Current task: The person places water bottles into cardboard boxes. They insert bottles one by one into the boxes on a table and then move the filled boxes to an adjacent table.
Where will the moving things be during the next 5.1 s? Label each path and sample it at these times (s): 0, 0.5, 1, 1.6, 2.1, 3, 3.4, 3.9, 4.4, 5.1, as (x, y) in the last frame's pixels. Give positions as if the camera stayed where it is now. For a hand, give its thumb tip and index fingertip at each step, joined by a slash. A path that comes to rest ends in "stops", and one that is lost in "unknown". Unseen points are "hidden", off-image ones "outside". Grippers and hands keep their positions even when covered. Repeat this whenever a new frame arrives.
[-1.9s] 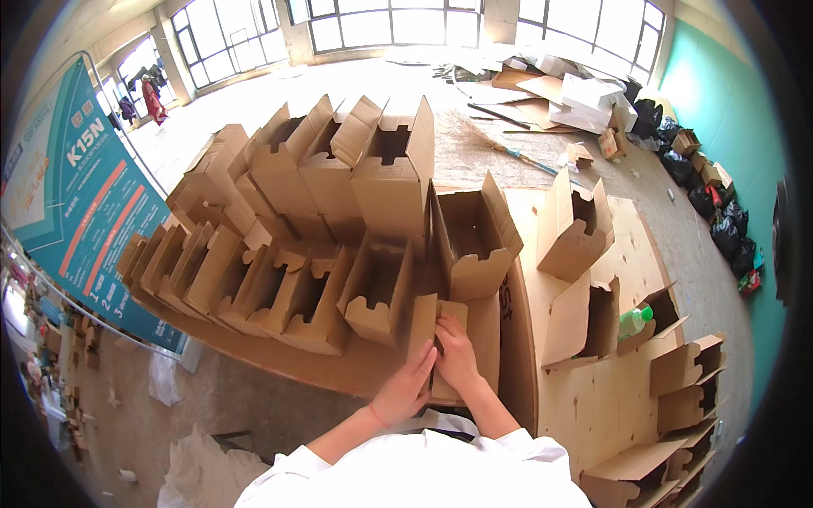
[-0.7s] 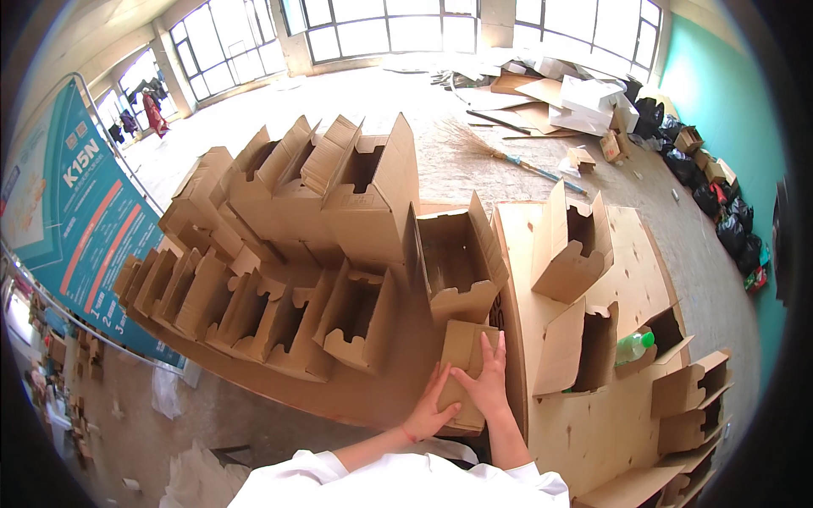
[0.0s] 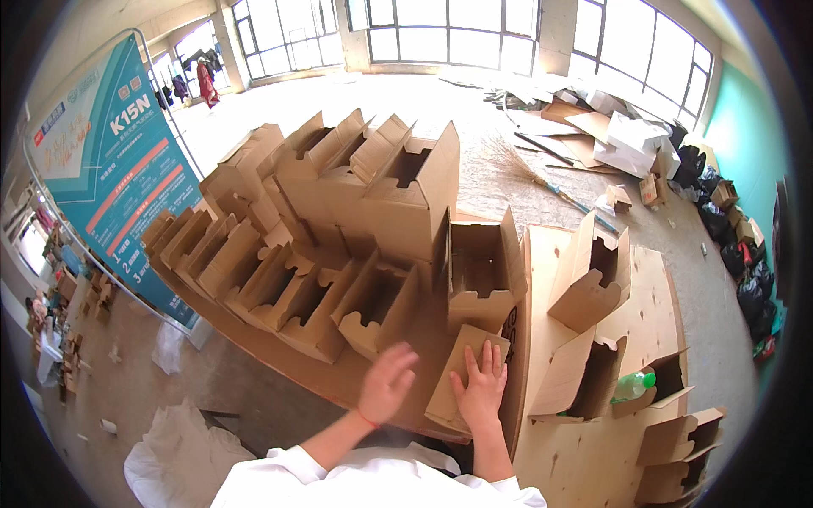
small brown cardboard box: (377, 309) (383, 339) (342, 360) (347, 362) (317, 339) (317, 339) (317, 339) (344, 337) (342, 340) (360, 339)
small brown cardboard box: (318, 311) (318, 311) (318, 311) (318, 308) (344, 304) (323, 312) (314, 303) stops
clear bottle with green cap: hidden hidden (290, 304) (290, 304) (330, 304) (309, 312) (246, 313) (342, 353) (335, 363) hidden
left hand: (413, 377)/(413, 354) (383, 388)/(380, 386) (306, 324)/(314, 315) (313, 348)/(312, 351) (339, 337)/(335, 322) (328, 306)/(326, 287) (258, 307)/(308, 302) (370, 353)/(360, 333) (359, 365)/(353, 340) (392, 367)/(399, 333)
right hand: (453, 376)/(469, 350) (467, 375)/(482, 351) (329, 382)/(334, 348) (375, 382)/(366, 373) (383, 381)/(380, 365) (322, 365)/(318, 354) (339, 384)/(348, 347) (346, 390)/(346, 378) (354, 402)/(355, 392) (355, 400)/(354, 391)

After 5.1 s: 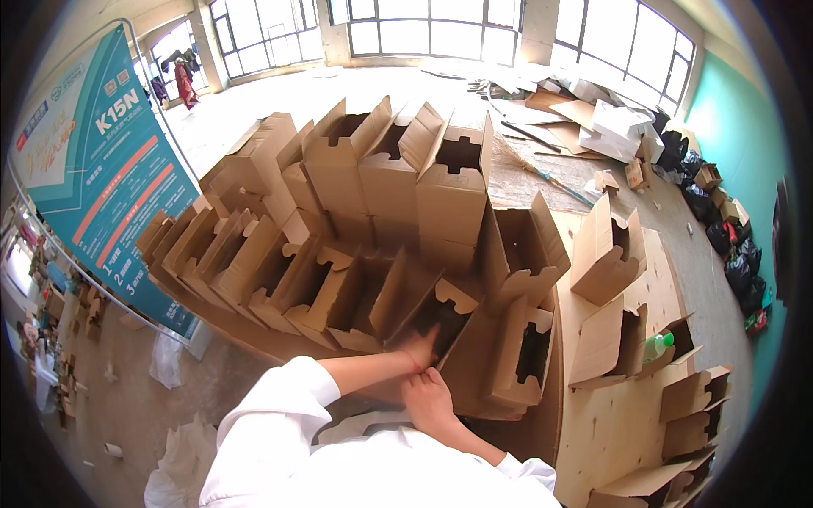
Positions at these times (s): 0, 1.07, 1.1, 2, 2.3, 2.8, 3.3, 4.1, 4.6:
small brown cardboard box: (434, 328) (432, 326) (432, 325) (441, 329) (476, 339) (476, 343) (481, 349) stops
small brown cardboard box: (368, 301) (368, 301) (368, 301) (368, 301) (368, 301) (368, 301) (394, 310) (403, 309) (412, 313)
left hand: (435, 356)/(438, 321) (416, 360)/(415, 324) (416, 362)/(417, 327) (429, 340)/(425, 318) (461, 356)/(453, 331) (400, 343)/(403, 329) (371, 321)/(357, 297) (368, 331)/(366, 319) (324, 293)/(322, 292)
right hand: (414, 394)/(411, 385) (431, 321)/(440, 293) (431, 322)/(442, 293) (427, 357)/(433, 336) (459, 370)/(465, 347) (460, 371)/(464, 351) (378, 356)/(385, 320) (388, 340)/(421, 299) (383, 350)/(394, 313)

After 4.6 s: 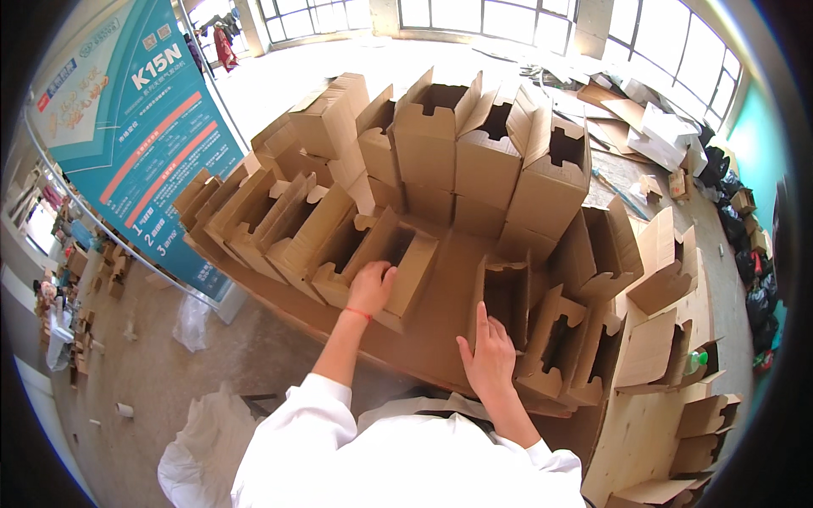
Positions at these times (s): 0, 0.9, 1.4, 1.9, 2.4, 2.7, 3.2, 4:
small brown cardboard box: (503, 305) (504, 315) (504, 315) (504, 315) (496, 325) (489, 334) (489, 326) (482, 328)
small brown cardboard box: (395, 273) (411, 273) (413, 283) (410, 266) stops
clear bottle with green cap: hidden (409, 274) (406, 282) (441, 316) (480, 316) (447, 323) (449, 348) (454, 339)
left hand: (401, 273)/(397, 272) (394, 301)/(397, 281) (416, 290)/(399, 255) (431, 304)/(457, 292) (479, 338)/(507, 298) (447, 342)/(470, 301) (461, 350)/(471, 313) (470, 355)/(465, 318)
right hand: (465, 340)/(485, 303) (410, 337)/(407, 314) (415, 333)/(406, 319) (514, 325)/(534, 295) (512, 346)/(528, 315) (497, 343)/(507, 316) (502, 344)/(516, 311) (481, 354)/(486, 348)

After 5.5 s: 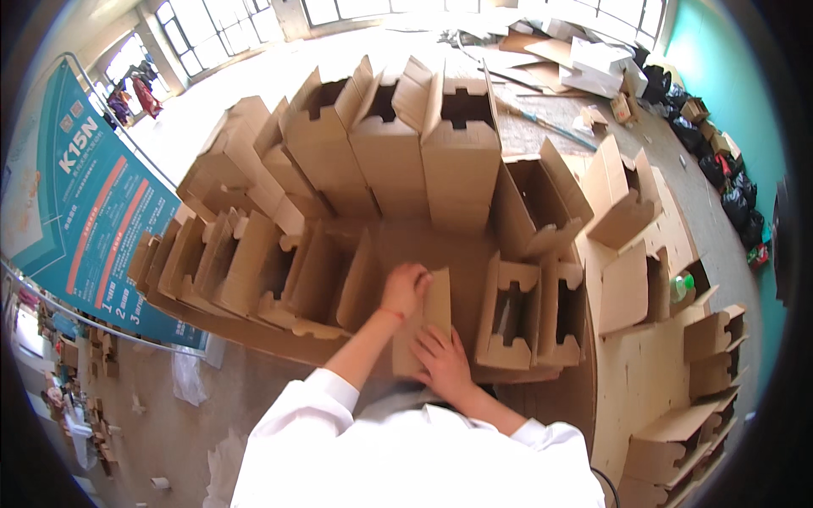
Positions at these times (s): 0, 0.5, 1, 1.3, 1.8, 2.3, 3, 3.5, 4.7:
small brown cardboard box: (422, 323) (447, 307) (456, 305) (454, 304) (454, 307) stops
small brown cardboard box: (330, 279) (330, 279) (330, 279) (366, 290) (389, 293) (389, 293) (389, 293) (389, 293) (360, 311)
small brown cardboard box: (281, 274) (281, 274) (281, 274) (281, 274) (286, 289) (289, 279) (289, 279) (296, 284) (296, 295)
clear bottle with green cap: hidden hidden hidden hidden hidden (293, 286) (316, 275) (300, 291) (355, 325)
left hand: (428, 281)/(424, 269) (433, 297)/(425, 286) (351, 317)/(343, 307) (393, 319)/(385, 325) (271, 286)/(278, 288) (293, 300)/(289, 298) (326, 301)/(316, 274) (308, 293)/(291, 268) (349, 322)/(360, 312)
right hand: (414, 376)/(413, 344) (437, 361)/(430, 336) (444, 353)/(439, 326) (438, 351)/(436, 324) (437, 353)/(435, 326) (320, 337)/(310, 309) (304, 337)/(300, 315) (313, 346)/(305, 334) (362, 375)/(361, 358)

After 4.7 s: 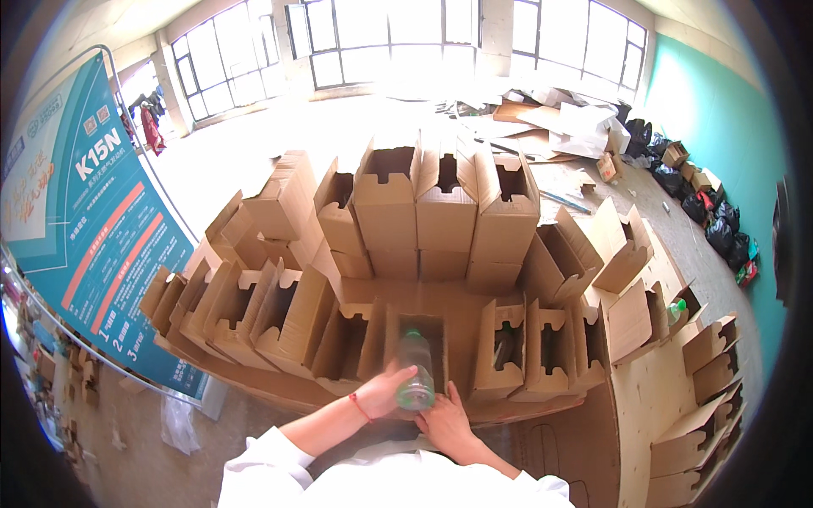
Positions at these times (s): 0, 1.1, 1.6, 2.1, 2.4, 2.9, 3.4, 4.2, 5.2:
small brown cardboard box: (419, 358) (420, 346) (428, 350) (418, 353) (442, 346) (455, 342) (455, 348) stops
small brown cardboard box: (349, 347) (349, 347) (349, 347) (349, 347) (349, 347) (349, 347) (354, 342) (379, 336) (379, 336)
larger brown cardboard box: (292, 320) (292, 320) (292, 320) (292, 320) (292, 320) (292, 320) (295, 318) (317, 346) (322, 343)
clear bottle with green cap: (414, 371) hidden hidden hidden hidden hidden hidden hidden (454, 348)
left hand: (413, 367)/(414, 360) (419, 375)/(405, 337) (438, 341)/(436, 318) (401, 359)/(392, 342) (423, 360)/(417, 345) (390, 382)/(391, 365) (314, 348)/(284, 321) (329, 364)/(323, 361) (344, 384)/(346, 372)
right hand: (419, 418)/(418, 402) (421, 386)/(416, 362) (431, 385)/(448, 349) (412, 402)/(418, 371) (421, 403)/(425, 373) (427, 391)/(436, 361) (363, 379)/(383, 337) (375, 381)/(375, 355) (355, 409)/(338, 385)

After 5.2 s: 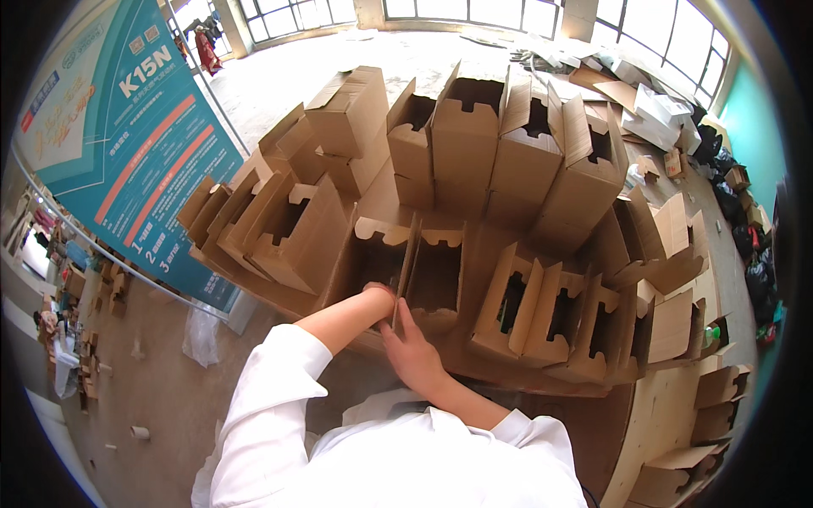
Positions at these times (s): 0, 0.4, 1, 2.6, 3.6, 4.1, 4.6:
small brown cardboard box: (436, 276) (436, 276) (436, 276) (440, 287) (435, 290) (456, 299) (448, 300)
clear bottle with green cap: hidden hidden (349, 268) (436, 295) hidden hidden hidden
left hand: (382, 319)/(385, 306) (393, 319)/(393, 297) (329, 268)/(340, 244) (446, 314)/(442, 291) (424, 317)/(415, 287) (429, 319)/(425, 290) (423, 313)/(419, 296)
right hand: (390, 349)/(379, 322) (385, 355)/(375, 332) (417, 345)/(418, 336) (444, 350)/(446, 348) (434, 327)/(439, 302) (437, 357)/(444, 334) (431, 351)/(433, 321)

